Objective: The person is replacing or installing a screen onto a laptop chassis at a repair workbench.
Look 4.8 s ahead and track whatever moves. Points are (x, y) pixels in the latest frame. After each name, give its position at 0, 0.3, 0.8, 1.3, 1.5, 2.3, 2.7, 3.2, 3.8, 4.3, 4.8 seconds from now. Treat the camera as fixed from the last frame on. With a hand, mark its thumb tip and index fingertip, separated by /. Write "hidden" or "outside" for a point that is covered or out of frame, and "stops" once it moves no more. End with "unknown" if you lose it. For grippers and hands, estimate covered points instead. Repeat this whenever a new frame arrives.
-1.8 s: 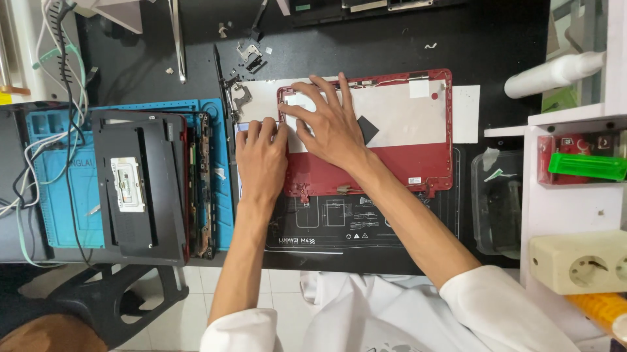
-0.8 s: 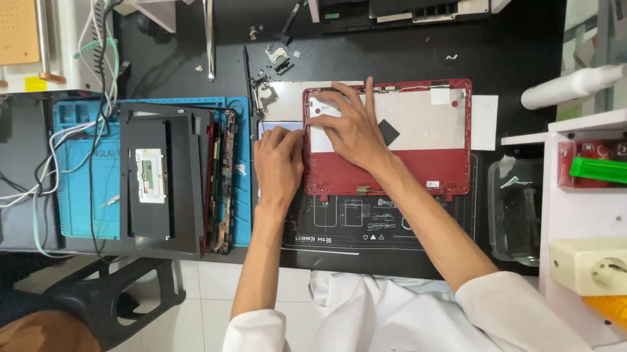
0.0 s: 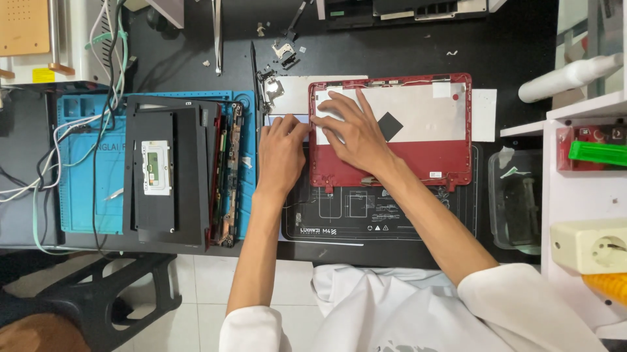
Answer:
thin black and white antenna cable: (311, 123) (311, 120) (311, 122) (310, 128) (310, 127) (312, 124) (313, 128) (311, 131) (310, 135) (310, 135) (310, 141)
left hand: (299, 138)/(310, 128) (304, 129)/(310, 125) (310, 132)/(314, 126) (299, 139)/(307, 133) (300, 138)/(304, 134) (305, 142)/(311, 127) (304, 146)/(313, 132) (299, 149)/(311, 131) (304, 140)/(305, 137) (297, 150)/(308, 135) (301, 160)/(308, 143)
right hand: (326, 132)/(314, 121) (325, 132)/(315, 123) (325, 132)/(315, 122) (324, 131)/(313, 122) (324, 131)/(313, 121) (324, 131)/(314, 120) (323, 131)/(314, 121) (325, 134)/(315, 130) (328, 135)/(314, 134) (326, 134)/(315, 134) (319, 145)/(315, 135)

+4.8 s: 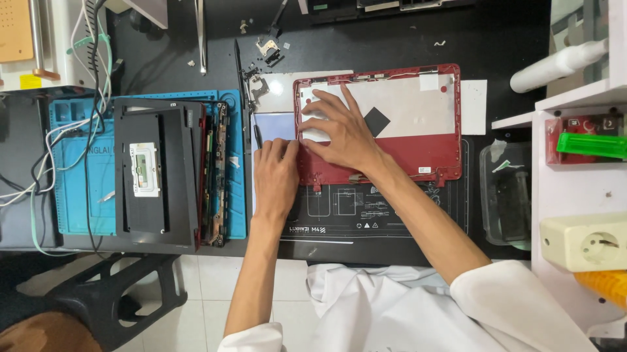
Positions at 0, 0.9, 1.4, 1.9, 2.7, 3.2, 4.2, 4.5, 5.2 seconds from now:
thin black and white antenna cable: (298, 140) (297, 146) (297, 152) (298, 156) (298, 157) (299, 158) (299, 168) stops
left hand: (289, 159)/(296, 143) (286, 165)/(297, 148) (289, 169)/(296, 155) (288, 173)/(297, 161) (287, 174)/(296, 160) (290, 175)/(297, 161) (293, 182)/(296, 177) (295, 177)/(294, 170) (297, 176)/(298, 166)
right hand: (307, 144)/(302, 133) (311, 148)/(298, 142) (306, 145)/(302, 131) (316, 148)/(299, 152) (315, 148)/(300, 153) (314, 148)/(300, 152) (301, 158)/(303, 152) stops

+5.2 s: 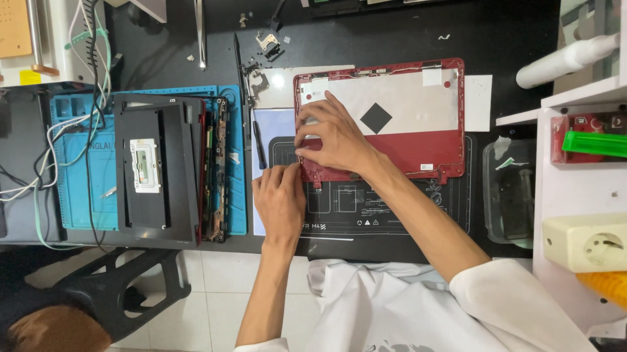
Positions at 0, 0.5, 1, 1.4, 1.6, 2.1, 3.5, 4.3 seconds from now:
left hand: (298, 173)/(298, 164) (299, 170)/(296, 168) (299, 174)/(300, 166) (297, 180)/(299, 170) (295, 182)/(297, 169) (297, 182)/(298, 169) (299, 175)/(298, 173) (295, 193)/(300, 175)

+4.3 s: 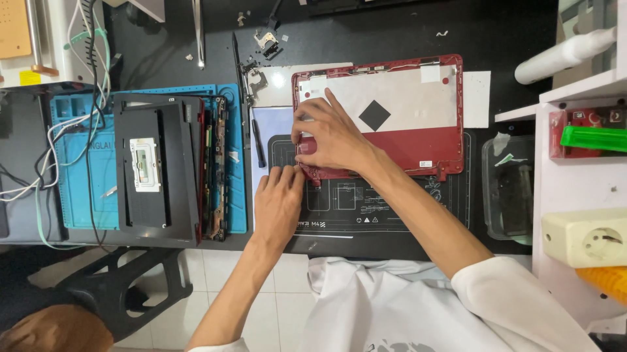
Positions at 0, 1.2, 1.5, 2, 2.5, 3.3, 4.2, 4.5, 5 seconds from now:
left hand: (293, 190)/(298, 172) (283, 192)/(295, 171) (283, 184)/(288, 174) (295, 185)/(297, 177) (292, 181)/(293, 174) (294, 187)/(296, 177) (296, 188)/(299, 180) (301, 179)/(301, 173) (301, 177)/(301, 171)
right hand: (303, 160)/(301, 143) (302, 169)/(299, 144) (304, 170)/(299, 144) (301, 165)/(298, 145) (302, 170)/(296, 143) (302, 171)/(297, 142) (309, 155)/(299, 143) (309, 155)/(298, 144) (320, 171)/(316, 165)

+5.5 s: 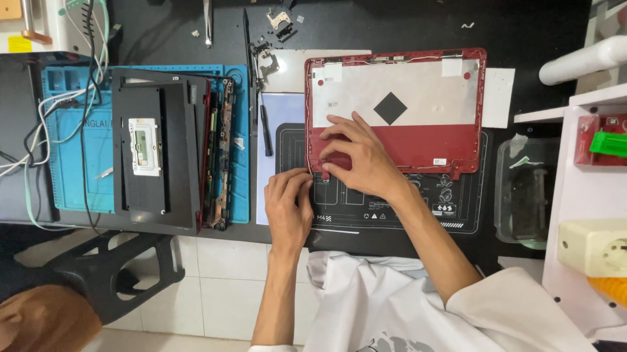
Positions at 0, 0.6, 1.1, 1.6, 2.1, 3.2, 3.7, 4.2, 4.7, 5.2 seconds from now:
thin black and white antenna cable: (312, 171) (314, 166) (318, 164) (335, 160) (337, 156) (337, 154) (341, 154) (341, 153) (342, 154) (344, 162)
left hand: (308, 182)/(309, 177) (305, 184)/(311, 171) (314, 146)/(307, 146) (295, 152)/(300, 144) (300, 184)/(310, 160) (305, 187)/(313, 162) (305, 186)/(308, 170) (309, 184)/(317, 161) (294, 177)/(322, 163) (293, 180)/(321, 158)
right hand: (326, 168)/(326, 159) (327, 167)/(326, 160) (318, 176)/(319, 159) (327, 162)/(331, 157) (329, 158)/(333, 156) (329, 153)/(333, 150) (332, 159)/(334, 155) (332, 157)/(334, 154) (330, 157)/(337, 154) (331, 169)/(334, 167)

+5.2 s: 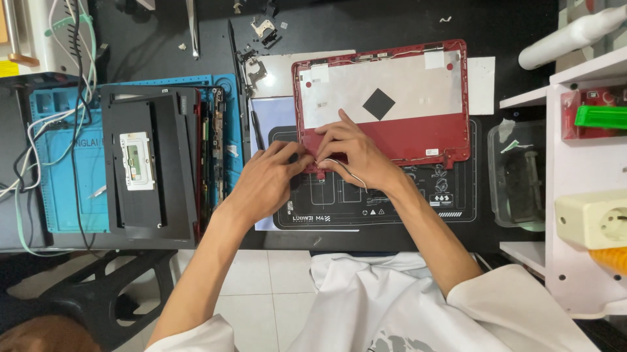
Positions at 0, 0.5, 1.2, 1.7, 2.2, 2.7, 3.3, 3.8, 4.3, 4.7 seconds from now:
thin black and white antenna cable: (331, 160) (332, 158) (329, 153) (332, 159) (332, 163) (331, 168) (330, 173) stops
left hand: (282, 182)/(308, 158) (292, 179)/(306, 160) (292, 189)/(311, 158) (299, 175)/(309, 162) (287, 182)/(313, 157) (291, 176)/(314, 157) (308, 161)/(303, 157) (300, 158)/(312, 154) (304, 157)/(312, 155) (305, 155)/(310, 152)
right hand: (319, 168)/(321, 166) (325, 162)/(323, 160) (323, 154)/(325, 152) (326, 160)/(328, 157) (326, 164)/(326, 160) (324, 168)/(325, 162) (323, 174)/(325, 167) stops

